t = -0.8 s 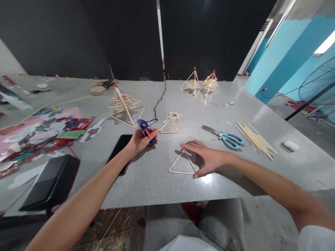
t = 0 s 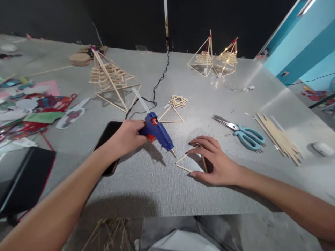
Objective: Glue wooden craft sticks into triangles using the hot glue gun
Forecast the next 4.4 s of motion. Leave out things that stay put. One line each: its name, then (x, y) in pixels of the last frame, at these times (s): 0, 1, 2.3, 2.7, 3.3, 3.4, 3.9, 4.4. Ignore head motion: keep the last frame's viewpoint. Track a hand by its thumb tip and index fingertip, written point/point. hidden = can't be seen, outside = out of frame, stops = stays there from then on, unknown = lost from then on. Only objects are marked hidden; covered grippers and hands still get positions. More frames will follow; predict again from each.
blue hot glue gun: (157, 130) (158, 134) (129, 131) (137, 148) (148, 171) (146, 172) (147, 173) (145, 176)
left hand: (147, 138)/(147, 140) (149, 139)/(144, 140) (144, 137)/(142, 132) unknown
right hand: (190, 174)/(187, 153) (189, 174)/(186, 155) (191, 171)/(190, 153) (193, 171)/(191, 152) stops

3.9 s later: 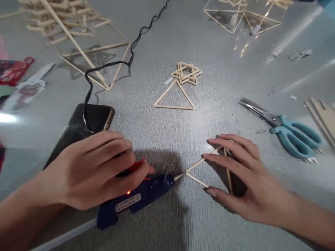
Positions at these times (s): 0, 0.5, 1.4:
left hand: (143, 167)/(146, 167) (135, 166)/(140, 166) (141, 164)/(141, 164)

